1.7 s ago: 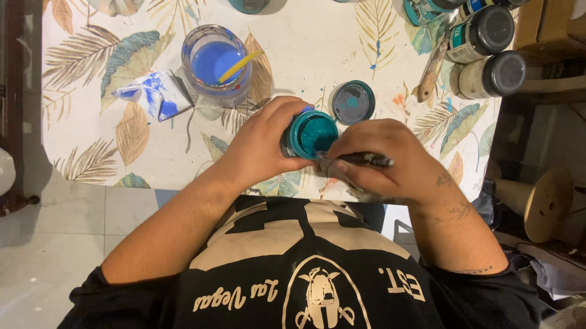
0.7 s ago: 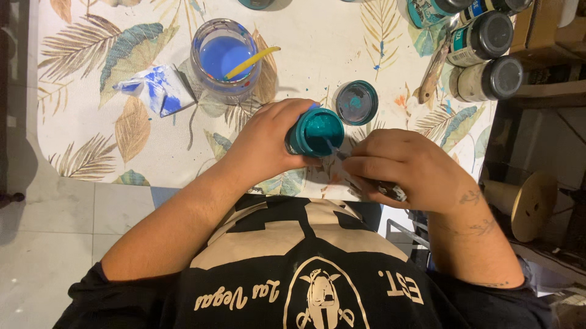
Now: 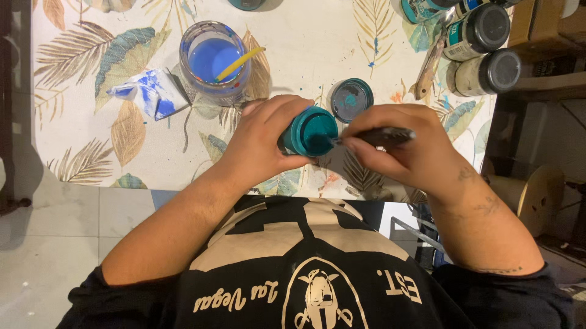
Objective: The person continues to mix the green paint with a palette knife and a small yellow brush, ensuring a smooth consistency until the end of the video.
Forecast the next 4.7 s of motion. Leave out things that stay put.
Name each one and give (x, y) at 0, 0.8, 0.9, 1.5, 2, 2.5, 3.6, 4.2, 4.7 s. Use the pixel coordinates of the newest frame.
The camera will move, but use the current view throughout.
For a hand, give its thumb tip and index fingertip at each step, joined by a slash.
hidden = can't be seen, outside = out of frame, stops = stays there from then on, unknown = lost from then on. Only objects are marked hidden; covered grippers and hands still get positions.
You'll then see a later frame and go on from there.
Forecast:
palette knife with dark handle: (368, 138) (363, 150) (363, 143) (359, 140) (359, 140) (360, 140) (363, 143) (361, 154) (365, 146)
right hand: (346, 150)/(346, 140) (341, 155)/(346, 149) (342, 149)/(346, 141) (340, 145)/(349, 139) (340, 148)/(344, 140) (338, 145)/(342, 136) (345, 140)/(347, 140) (342, 158)/(342, 152) (343, 148)/(342, 145)

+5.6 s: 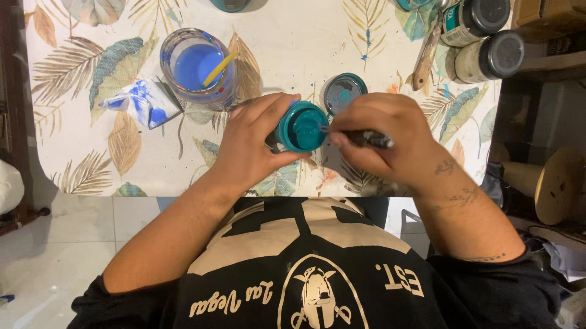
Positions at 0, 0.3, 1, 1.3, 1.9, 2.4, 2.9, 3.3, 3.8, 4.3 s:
palette knife with dark handle: (355, 136) (358, 160) (352, 152) (347, 179) (355, 136) (342, 156) (344, 138) (349, 152) (354, 149) (364, 151)
left hand: (310, 165)/(298, 102) (310, 162)/(301, 103) (304, 140)/(291, 99) (303, 149)/(288, 102) (309, 163)/(304, 107) (307, 163)/(301, 108) (308, 159)/(305, 106) (308, 163)/(303, 109) (314, 168)/(301, 104) (314, 159)/(303, 102)
right hand: (331, 142)/(332, 136) (332, 166)/(331, 154) (343, 157)/(338, 151) (325, 181)/(328, 179) (334, 137)/(332, 135) (321, 159)/(317, 160) (322, 140)/(321, 141) (324, 159)/(327, 162) (333, 165)/(332, 156) (342, 157)/(335, 150)

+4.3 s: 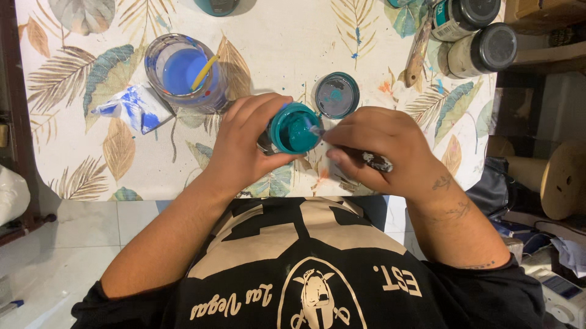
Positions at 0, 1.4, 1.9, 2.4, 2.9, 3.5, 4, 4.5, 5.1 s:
palette knife with dark handle: (351, 150) (356, 149) (337, 164) (352, 154) (343, 148) (358, 149) (339, 140) (347, 154) (372, 152)
left hand: (306, 160)/(291, 103) (300, 153)/(291, 103) (302, 157)/(297, 107) (301, 149)/(290, 112) (301, 144)/(285, 107) (302, 144)/(287, 113) (301, 141)/(278, 108) (299, 162)/(288, 108) (298, 162)/(291, 110)
right hand: (329, 157)/(322, 149) (332, 152)/(328, 149) (315, 167)/(314, 163) (338, 148)/(338, 159) (331, 159)/(327, 146) (345, 143)/(348, 157) (347, 137)/(346, 144) (336, 160)/(329, 159) (370, 163)/(365, 167)

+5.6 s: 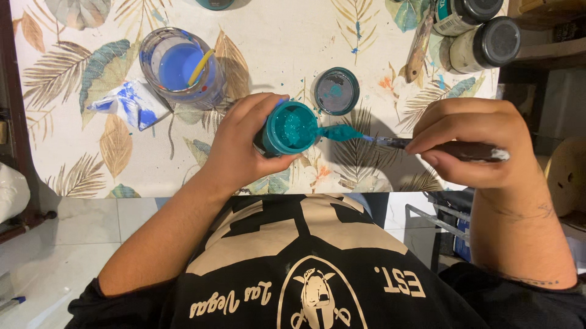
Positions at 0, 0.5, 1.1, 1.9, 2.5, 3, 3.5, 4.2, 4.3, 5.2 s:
open jar of teal paint: (289, 129) (292, 131) (292, 132) (290, 129) (272, 130) (284, 130) (281, 129) (278, 128) (275, 127) (273, 121)
palette knife with dark handle: (407, 144) (369, 116) (368, 151) (351, 161) (363, 161) (370, 172) (365, 165) (362, 165) (353, 154) (350, 175)
left hand: (301, 159)/(287, 103) (302, 160)/(288, 106) (302, 163)/(290, 108) (302, 160)/(291, 104) (241, 149)/(278, 101) (250, 110)/(279, 112) (249, 110)/(272, 112) (251, 102)/(277, 114) (249, 99)/(277, 110) (233, 138)/(250, 103)
right hand: (420, 156)/(412, 157) (380, 107)/(382, 114) (363, 161)/(364, 153) (332, 170)/(328, 157) (366, 179)/(352, 178) (356, 177)/(348, 175) (368, 166)/(355, 173) (387, 144)/(364, 178) (366, 166)/(337, 163) (339, 179)/(350, 166)

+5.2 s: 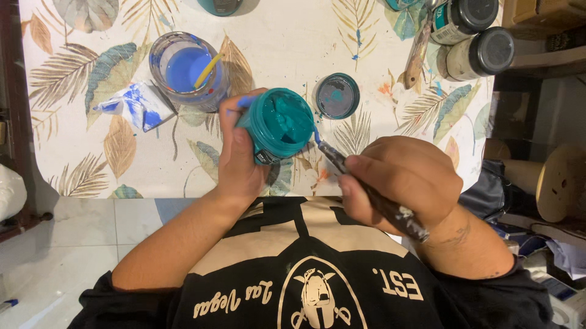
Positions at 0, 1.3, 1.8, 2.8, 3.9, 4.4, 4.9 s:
open jar of teal paint: (277, 124) (265, 125) (272, 127) (284, 133) (295, 143) (297, 136) (295, 142)
palette knife with dark handle: (353, 176) (346, 188) (356, 180) (388, 184) (372, 178) (354, 158) (341, 152)
left hand: (238, 140)/(255, 107) (247, 163)/(225, 118) (231, 152)/(249, 110) (254, 110)/(313, 120) (276, 112)/(297, 118) (274, 121)/(296, 110) (301, 181)/(301, 117)
right hand: (342, 180)/(352, 168) (346, 216)/(360, 200) (362, 209)/(374, 192) (392, 205)/(394, 187) (348, 187)/(348, 173) (330, 166)/(332, 149) (321, 167)/(323, 159)

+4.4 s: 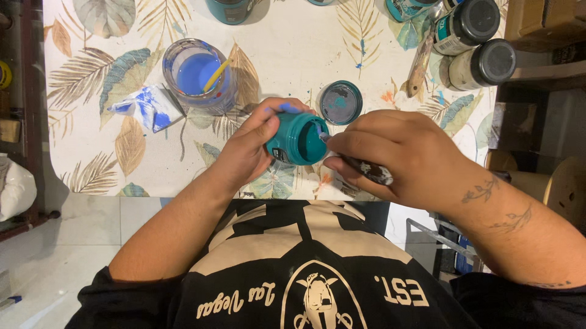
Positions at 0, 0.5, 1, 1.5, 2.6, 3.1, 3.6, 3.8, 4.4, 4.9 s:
palette knife with dark handle: (353, 161) (340, 156) (332, 164) (328, 167) (338, 172) (338, 155) (337, 166) (335, 168) (326, 167) (332, 158)
left hand: (277, 124)/(298, 115) (302, 184)/(303, 122) (302, 182)/(296, 122) (305, 177)/(302, 122) (301, 154)/(291, 116) stops
right hand: (329, 168)/(331, 152) (321, 169)/(323, 162) (308, 171)/(304, 168) (307, 170)/(303, 168) (324, 177)/(323, 177) (317, 155)/(313, 157) (313, 168)/(310, 167) (317, 172)/(318, 174) (296, 172)/(298, 172) (310, 154)/(317, 162)

